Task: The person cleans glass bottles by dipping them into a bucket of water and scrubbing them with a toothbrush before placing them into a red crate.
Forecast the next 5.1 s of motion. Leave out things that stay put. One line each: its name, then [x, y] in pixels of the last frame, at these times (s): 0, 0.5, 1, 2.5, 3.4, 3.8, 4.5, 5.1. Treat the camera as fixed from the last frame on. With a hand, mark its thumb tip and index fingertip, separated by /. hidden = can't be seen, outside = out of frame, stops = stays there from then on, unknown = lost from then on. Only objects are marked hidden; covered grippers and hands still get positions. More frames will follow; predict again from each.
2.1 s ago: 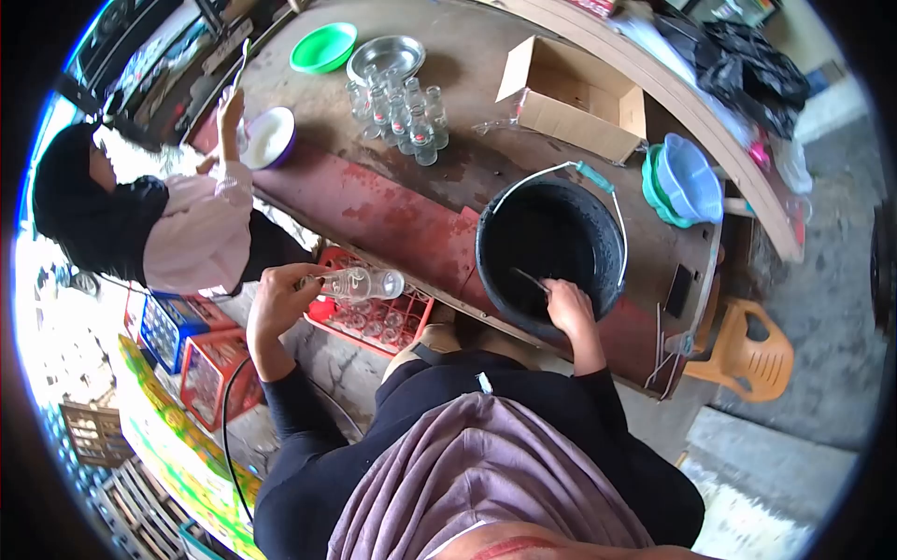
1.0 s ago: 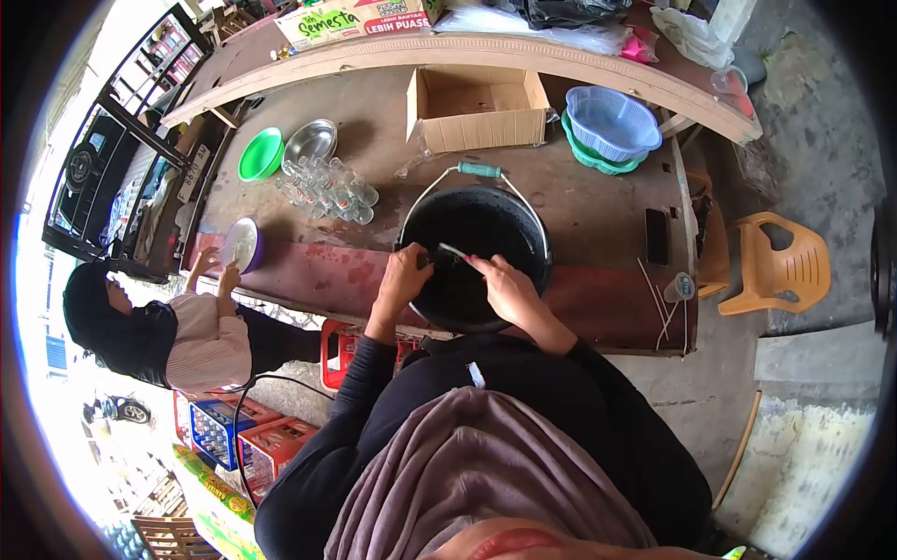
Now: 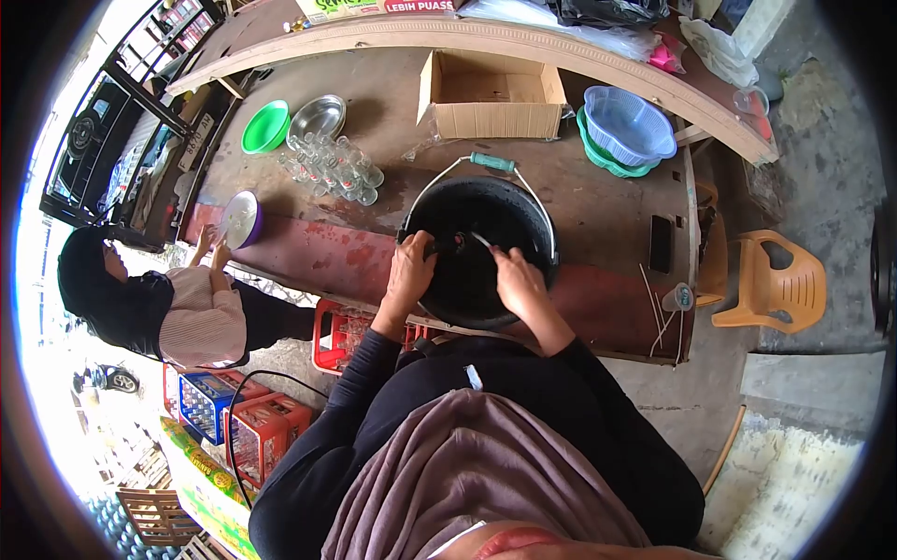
pink and white toothbrush: [486, 245] [452, 245] [469, 244] [460, 243] [461, 249] [474, 245] [494, 245] [464, 238]
clear glass bottle: [444, 244] [414, 254] [412, 261] [437, 239] [443, 240] [448, 242] [454, 244] [428, 246]
left hand: [435, 250]/[428, 234] [402, 265]/[395, 254] [393, 275]/[395, 260] [435, 234]/[425, 221] [441, 245]/[433, 230] [443, 242]/[436, 230] [446, 245]/[439, 233] [408, 247]/[405, 238]
right hand: [504, 265]/[496, 243] [483, 272]/[469, 245] [491, 264]/[479, 242] [482, 266]/[473, 245] [482, 272]/[478, 247] [492, 273]/[489, 251] [504, 266]/[502, 242] [492, 266]/[484, 239]

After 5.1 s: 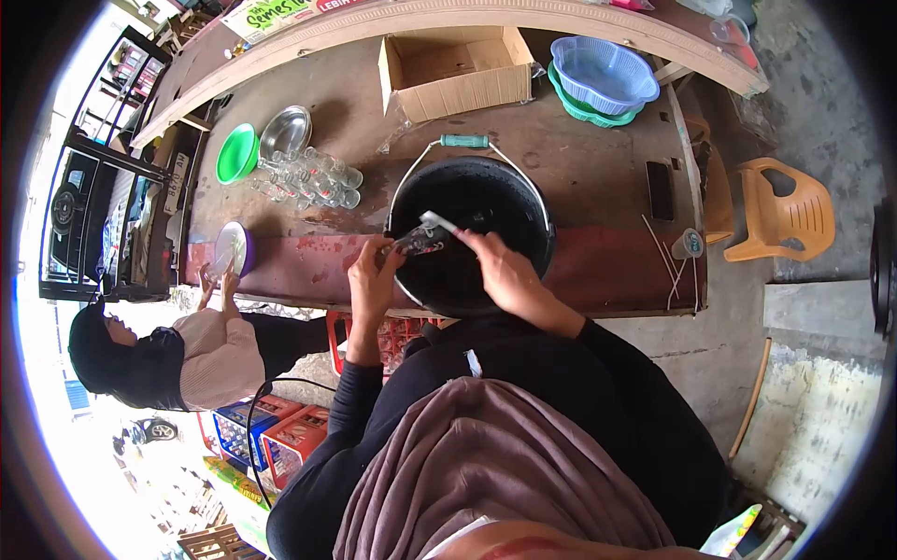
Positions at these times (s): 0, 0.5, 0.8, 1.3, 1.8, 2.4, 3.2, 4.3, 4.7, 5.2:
pink and white toothbrush: [450, 228] [442, 225] [450, 202] [476, 169] [486, 220] [463, 238] [473, 224] [460, 222] [458, 228] [449, 231]
clear glass bottle: [415, 244] [393, 252] [405, 234] [461, 211] [408, 264] [403, 256] [438, 231] [433, 229] [438, 225] [403, 247]
left hand: [395, 248]/[390, 240] [375, 261]/[368, 248] [403, 214]/[388, 198] [464, 262]/[435, 204] [402, 286]/[386, 257] [396, 270]/[381, 239] [455, 243]/[432, 210] [448, 244]/[424, 212] [449, 239]/[425, 210] [409, 258]/[380, 240]
right hand: [485, 250]/[471, 224] [474, 245]/[457, 224] [453, 246]/[460, 213] [455, 221]/[459, 202] [500, 235]/[497, 214] [484, 249]/[475, 235] [512, 247]/[491, 225] [493, 243]/[477, 222] [492, 249]/[474, 226] [481, 254]/[464, 232]

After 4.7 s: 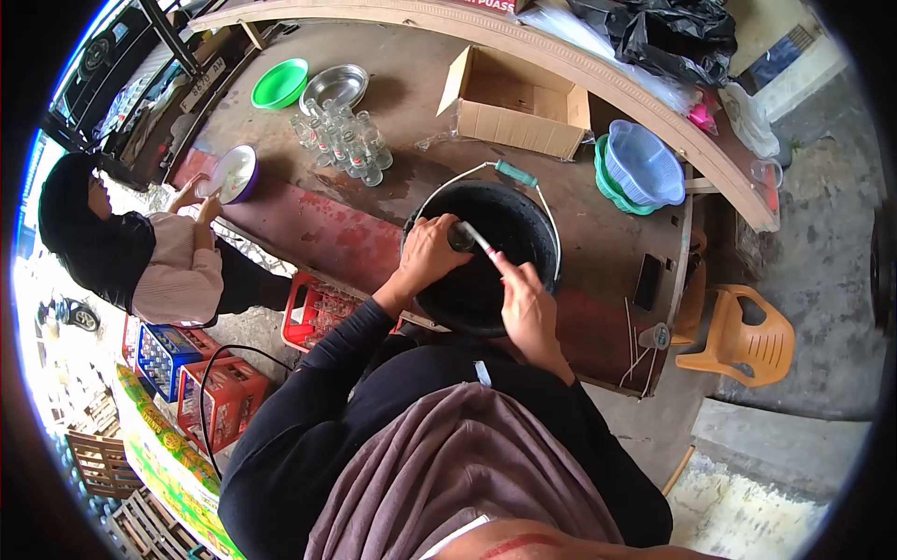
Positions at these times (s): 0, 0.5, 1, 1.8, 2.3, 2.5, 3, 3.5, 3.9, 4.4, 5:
pink and white toothbrush: [485, 246] [475, 247] [481, 240] [450, 255] [479, 240] [471, 246] [474, 245] [478, 241] [535, 192] [489, 213] [489, 239]
clear glass bottle: [461, 237] [428, 243] [400, 252] [398, 254] [403, 264] [403, 269] [424, 271] [421, 260] [468, 250] [477, 247] [448, 241]
left hand: [466, 253]/[455, 218] [428, 255]/[408, 227] [385, 270]/[361, 243] [366, 260]/[351, 262] [359, 266]/[377, 267] [363, 266]/[384, 272] [394, 278]/[406, 275] [401, 288]/[397, 257] [432, 293]/[438, 245] [484, 271]/[483, 239] [463, 246]/[450, 231]
right hand: [507, 278]/[500, 251] [494, 277]/[488, 253] [500, 272]/[496, 245] [474, 287]/[466, 260] [498, 268]/[490, 248] [496, 274]/[483, 253] [499, 274]/[489, 252] [498, 269]/[488, 249] [528, 223]/[523, 216] [479, 244]/[492, 235] [505, 267]/[501, 241]

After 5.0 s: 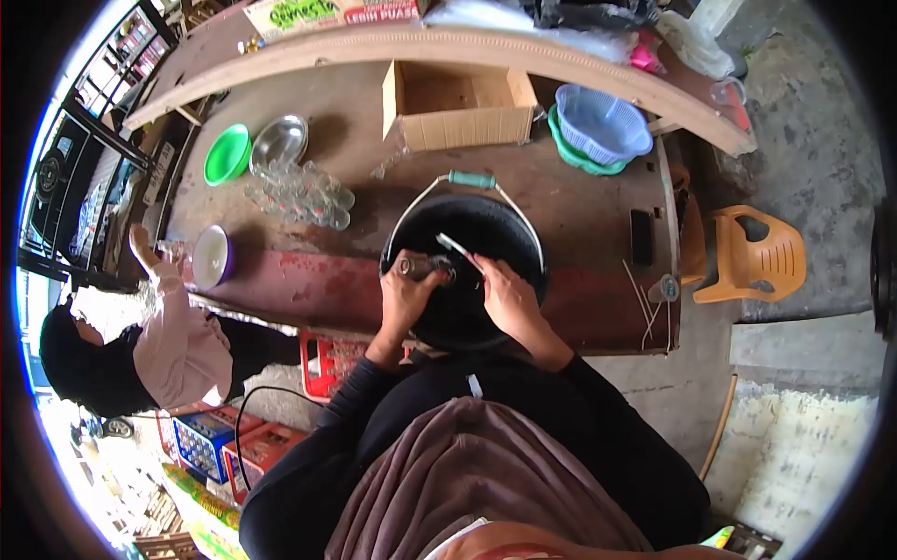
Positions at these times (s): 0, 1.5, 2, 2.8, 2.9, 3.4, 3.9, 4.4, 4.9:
pink and white toothbrush: [464, 253] [481, 258] [475, 268] [472, 274] [477, 264] [470, 273] [469, 274] stops
clear glass bottle: [425, 267] [405, 274] [427, 280] [419, 287] [413, 285] [285, 258] [314, 234] [323, 230] [322, 231]
left hand: [441, 268]/[424, 256] [407, 285]/[390, 270] [423, 294]/[413, 270] [408, 303]/[407, 277] [397, 300]/[396, 273] [269, 262]/[263, 246] [311, 228]/[295, 210] [320, 220]/[299, 207] [303, 281]/[288, 274]
right hand: [488, 276]/[476, 252] [503, 266]/[491, 253] [494, 280]/[480, 262] [489, 293]/[478, 273] [496, 289]/[488, 267] [490, 294]/[482, 273] [488, 294]/[482, 275] stops

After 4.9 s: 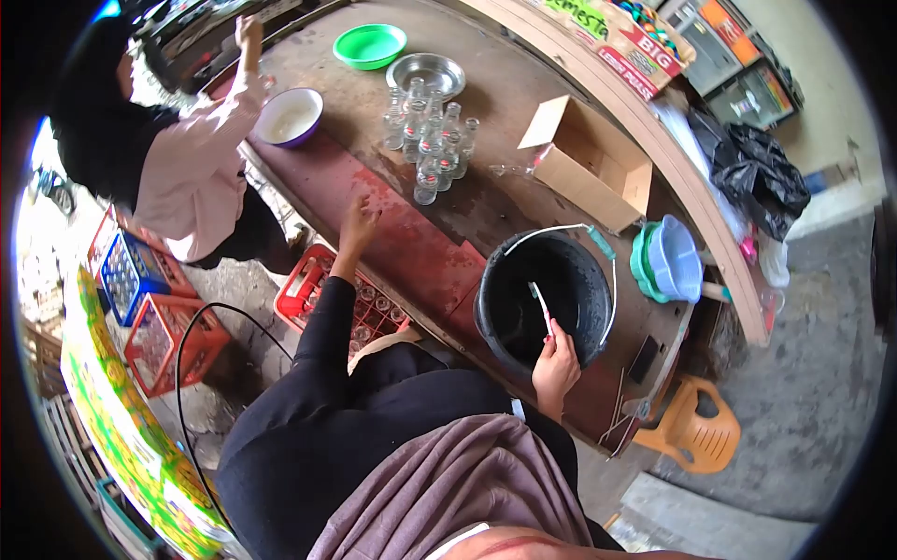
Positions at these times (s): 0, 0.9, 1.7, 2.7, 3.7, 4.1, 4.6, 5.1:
clear glass bottle: hidden hidden [361, 334] [333, 307] [534, 280] [513, 279] [520, 275] [520, 282]
left hand: [377, 208]/[366, 190] [343, 327]/[340, 319] [364, 340]/[353, 321] [331, 292]/[329, 286] [538, 271]/[534, 259] [511, 281]/[511, 264] stops
right hand: [551, 334]/[554, 316] [545, 334]/[544, 318] [549, 337]/[549, 319] [547, 338]/[550, 323] [562, 315]/[559, 307] [552, 322]/[553, 301] [552, 322]/[552, 301] [560, 323]/[562, 308]

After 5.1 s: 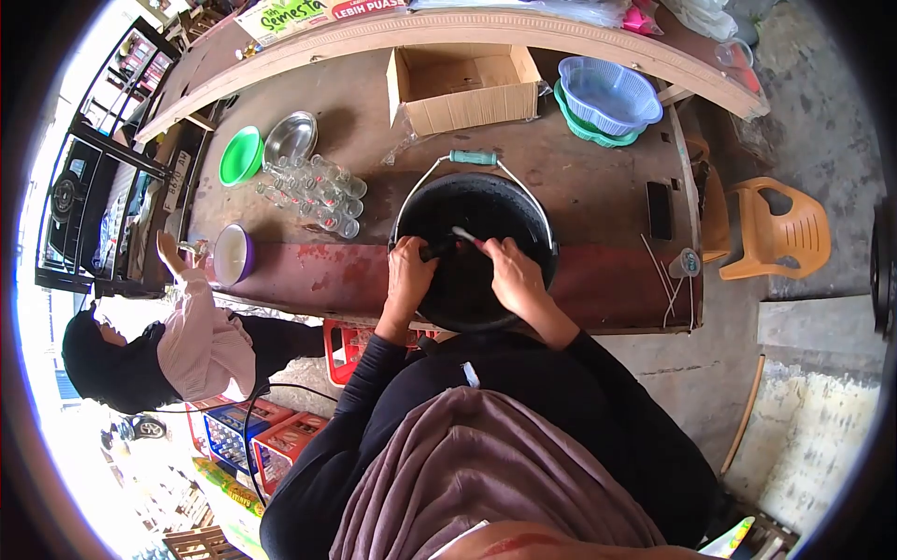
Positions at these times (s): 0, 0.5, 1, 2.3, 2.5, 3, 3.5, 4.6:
pink and white toothbrush: [474, 241] [469, 244] [458, 251] [480, 236] [485, 237] [486, 244] [467, 239] [488, 202]
clear glass bottle: [439, 248] [435, 248] [442, 248] [442, 229] [449, 221] [448, 211] [442, 224] [483, 238]
left hand: [434, 254]/[424, 240] [437, 247]/[428, 235] [435, 254]/[428, 239] [437, 239]/[439, 219] [444, 230]/[444, 209] [448, 219]/[446, 200] [445, 233]/[442, 208] [486, 254]/[480, 226]
right hand: [499, 257]/[489, 242] [491, 264]/[481, 250] [485, 272]/[469, 250] [496, 251]/[486, 230] [496, 250]/[487, 231] [498, 255]/[490, 239] [487, 257]/[478, 238] [472, 240]/[488, 226]

